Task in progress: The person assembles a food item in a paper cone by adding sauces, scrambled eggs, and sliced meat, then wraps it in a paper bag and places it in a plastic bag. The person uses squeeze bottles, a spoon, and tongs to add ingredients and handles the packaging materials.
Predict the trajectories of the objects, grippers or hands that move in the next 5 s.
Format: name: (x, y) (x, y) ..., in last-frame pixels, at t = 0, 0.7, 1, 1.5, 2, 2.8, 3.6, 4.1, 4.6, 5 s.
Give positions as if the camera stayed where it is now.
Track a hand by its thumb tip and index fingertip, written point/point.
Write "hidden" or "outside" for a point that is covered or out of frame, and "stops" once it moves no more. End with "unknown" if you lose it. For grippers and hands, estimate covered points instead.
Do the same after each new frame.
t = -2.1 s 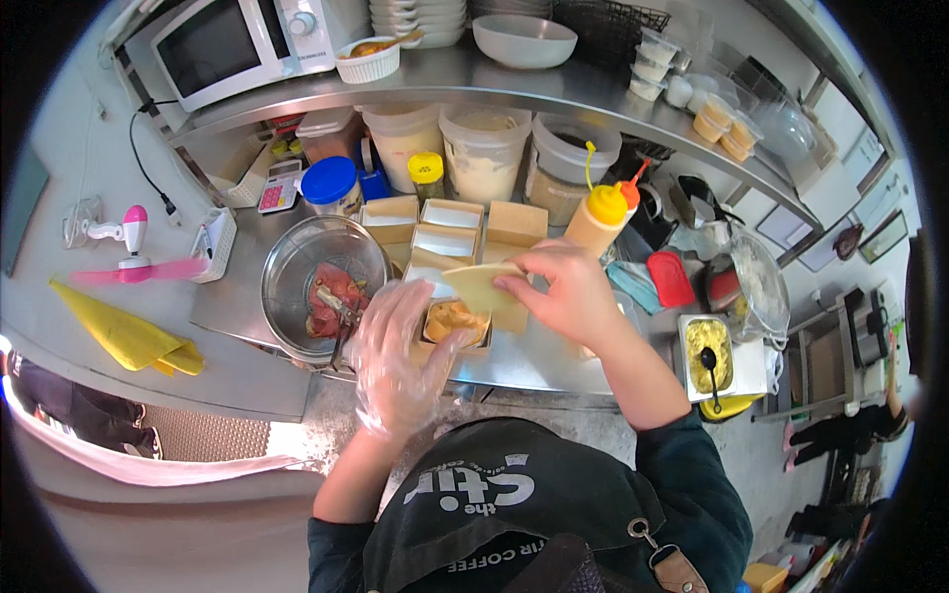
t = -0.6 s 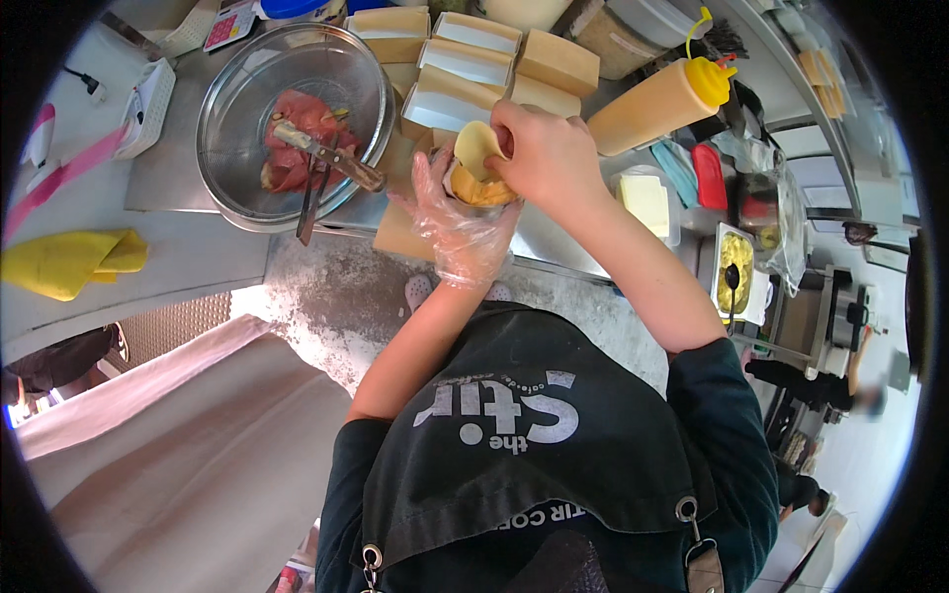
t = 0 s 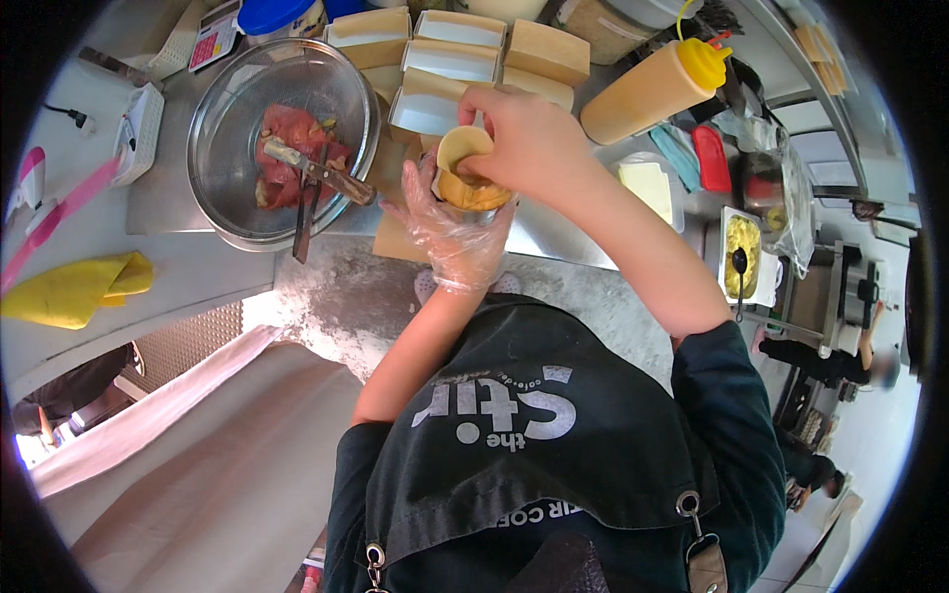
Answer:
black spoon: (740, 273) (740, 273) (740, 273) (736, 243) (736, 250) (715, 270) (750, 253) (598, 175) (495, 165) (499, 162)
scoop of scrambled egg: hidden hidden hidden hidden hidden (705, 249) (728, 232) (537, 162) (518, 164) (501, 167)
left hand: (508, 198)/(410, 162) (540, 240)/(472, 208) (662, 272)/(671, 241) (703, 273)/(693, 265) (693, 268)/(683, 259) (696, 268)/(687, 257) (690, 278)/(679, 229) (540, 205)/(412, 209) (514, 186)/(403, 159) (517, 189)/(412, 155)
right hand: (476, 157)/(477, 122) (755, 248)/(759, 245) (725, 298)/(734, 300) (732, 282)/(734, 261) (733, 289)/(736, 268) (714, 288)/(712, 280) (758, 271)/(747, 263) (639, 177)/(616, 175) (569, 197)/(543, 172) (574, 189)/(545, 166)

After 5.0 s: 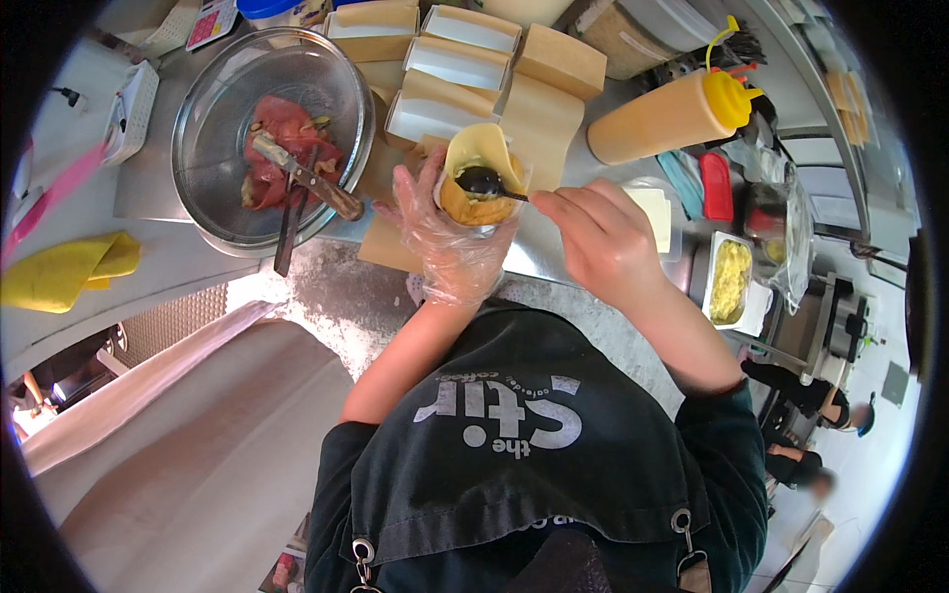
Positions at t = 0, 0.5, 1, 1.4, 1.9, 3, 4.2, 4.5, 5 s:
black spoon: (498, 188) (534, 178) (750, 278) (724, 311) stops
metal tongs: (294, 216) (294, 216) (294, 216) (294, 216) (294, 218) (308, 137) (347, 71) (336, 85) (551, 153)
pink meat slice: hidden hidden hidden hidden (248, 146) (210, 154) (215, 142) (207, 129) (412, 142)
scoop of scrambled egg: (499, 187) (475, 190) stops
left hand: (514, 205)/(406, 167) (515, 205)/(402, 171) (530, 235)/(421, 224) (532, 261)/(421, 296) (272, 333)/(214, 345) (214, 270)/(189, 260) (214, 144)/(224, 127) (208, 131)/(222, 116) (410, 164)/(391, 131)
right hand: (574, 218)/(547, 194) (608, 206)/(598, 189) (756, 310)/(757, 301) (732, 287)/(734, 276) (355, 285)/(326, 263) (323, 117)/(327, 111) (384, 44)/(386, 44) (361, 59)/(365, 59) (618, 161)/(614, 143)

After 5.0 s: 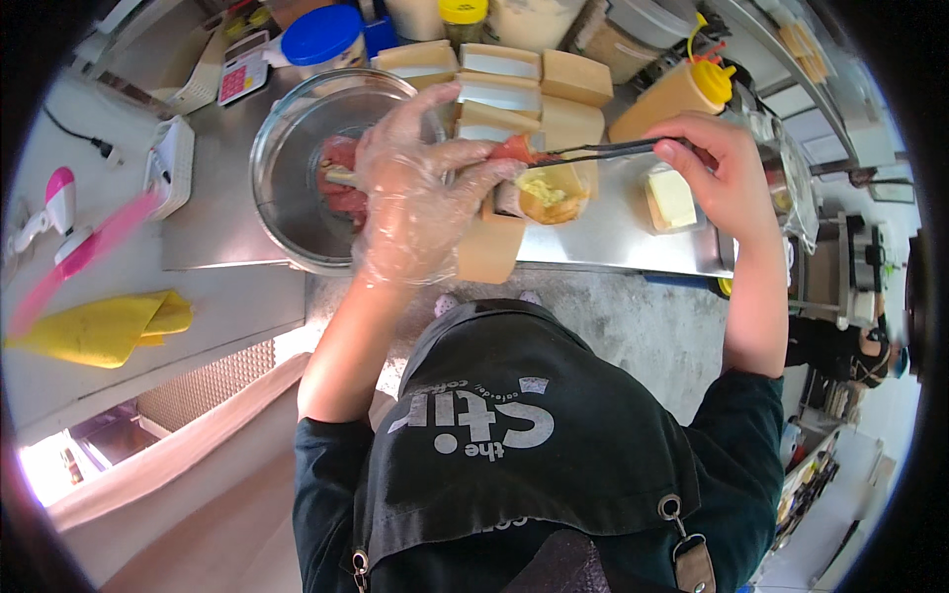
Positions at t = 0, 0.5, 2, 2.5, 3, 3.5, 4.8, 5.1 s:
metal tongs: (601, 151) (595, 183) (600, 179) (598, 178) (566, 171) (601, 110) (364, 125) (397, 172)
pink meat slice: (512, 151) (542, 192) (553, 194) (554, 196) (542, 196) (534, 186) stops
left hand: (500, 173)/(477, 149) (524, 207)/(526, 180) (530, 209)/(526, 194) (517, 212)/(518, 207) (520, 207)/(520, 200) (383, 212)/(373, 200) (328, 257)/(313, 245) (308, 231)/(294, 215)
right hand: (651, 147)/(644, 134) (639, 184)/(636, 172) (646, 181)/(649, 174) (645, 178)/(645, 167) (603, 170)/(602, 157) (661, 127)/(656, 106) (367, 112)/(393, 109) (425, 180)/(454, 159)

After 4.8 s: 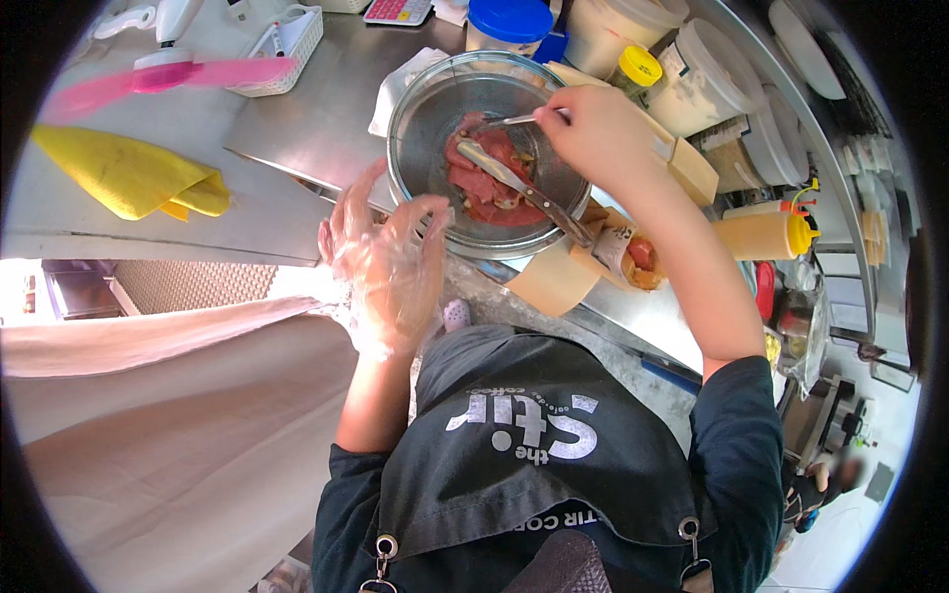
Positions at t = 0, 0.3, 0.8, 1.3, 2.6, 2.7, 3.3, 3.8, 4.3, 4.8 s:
metal tongs: (519, 120) (533, 179) (576, 142) (602, 157) (645, 154) (649, 152) (675, 180) (727, 294) (707, 278) (691, 269)
pink meat slice: (486, 151) (486, 151) (486, 151) (486, 146) (578, 115) (585, 118) (635, 136) (687, 272) (662, 258) (655, 257)
left hand: (444, 224)/(439, 205) (434, 188)/(431, 165) (472, 185)/(461, 163) (467, 175)/(468, 159) (569, 104)/(560, 67) (591, 99)/(579, 62) (609, 112)/(605, 72) (631, 268)/(636, 259) (612, 265)/(627, 256) (617, 265)/(626, 253)
right hand: (544, 114)/(560, 123) (566, 203)/(594, 197) (614, 184)/(630, 181) (631, 178)/(646, 179) (680, 178)/(676, 157) (677, 173)/(673, 150) (712, 213)/(707, 192) (761, 316)/(761, 306) (730, 290)/(729, 283) (713, 285)/(718, 271)

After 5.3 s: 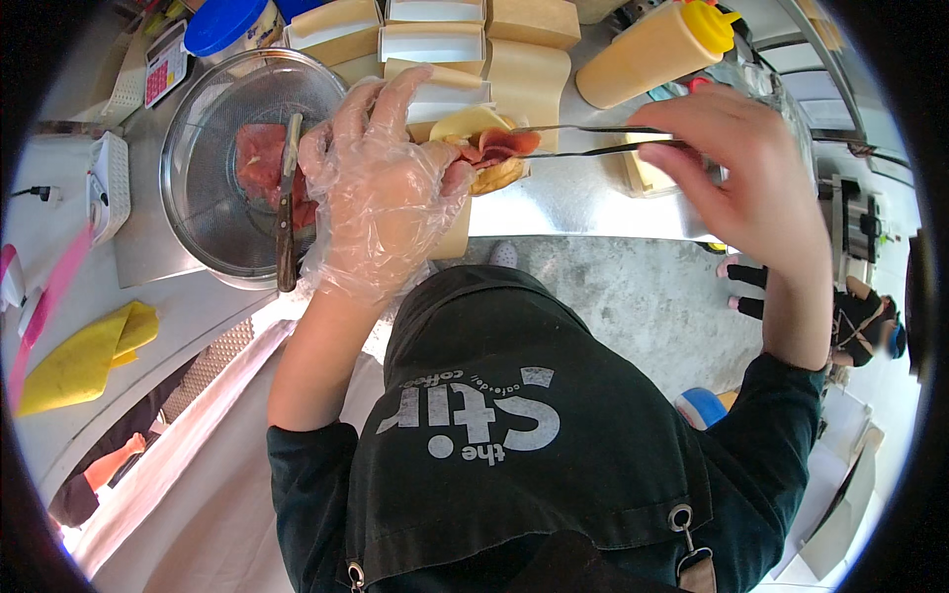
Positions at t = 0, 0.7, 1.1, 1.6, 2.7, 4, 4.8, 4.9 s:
metal tongs: (593, 141) (560, 165) (541, 127) (566, 155) (527, 178) (315, 119) (306, 153) (306, 153)
pink meat slice: (497, 145) (509, 161) (512, 146) (509, 142) (523, 153) hidden (511, 148) (511, 148)
left hand: (455, 173)/(444, 162) (465, 177)/(460, 160) (468, 171)/(468, 156) (468, 170)/(461, 151) (470, 141)/(476, 132) (449, 229)/(444, 183) (421, 222)/(424, 209) (496, 223)/(495, 222)
right hand: (659, 149)/(650, 121) (605, 176)/(604, 157) (587, 134)/(589, 116) (605, 163)/(609, 147) (604, 198)/(583, 181) (344, 132)/(362, 105) (751, 221)/(754, 210) (739, 241)/(741, 224)

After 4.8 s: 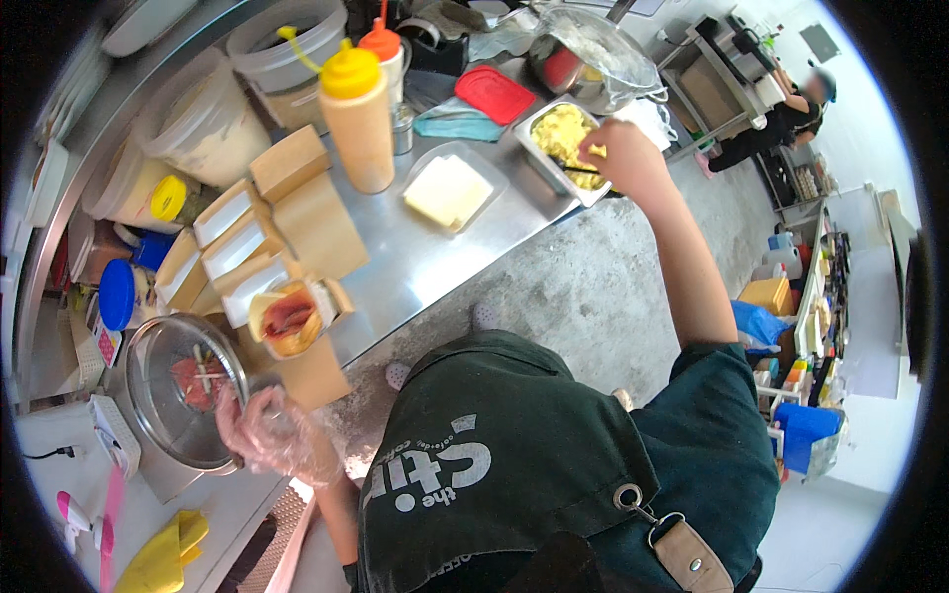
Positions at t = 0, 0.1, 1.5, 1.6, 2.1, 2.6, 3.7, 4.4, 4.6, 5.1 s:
black spoon: (572, 168) (575, 168) (567, 169) (574, 165) (596, 128) (369, 200) (287, 301) (274, 314) (278, 310) (276, 322)
scoop of scrambled egg: hidden hidden (545, 163) (550, 159) (569, 119) (337, 222) (284, 321) stops
left hand: (273, 392)/(263, 387) (300, 372)/(285, 380) (584, 221)/(524, 163) (586, 220)/(524, 161) (527, 211)/(498, 179) (289, 351)/(270, 353) (311, 350)/(302, 331) (307, 349)/(298, 328) (305, 343)/(291, 328) (302, 339)/(284, 328)
right hand: (584, 160)/(583, 147) (601, 182)/(594, 164) (587, 176)/(578, 179) (597, 172)/(587, 176) (619, 133)/(606, 136) (419, 170)/(403, 180) (354, 270)/(324, 275) (342, 281)/(314, 286) (341, 279)/(315, 283) (326, 291)/(307, 293)

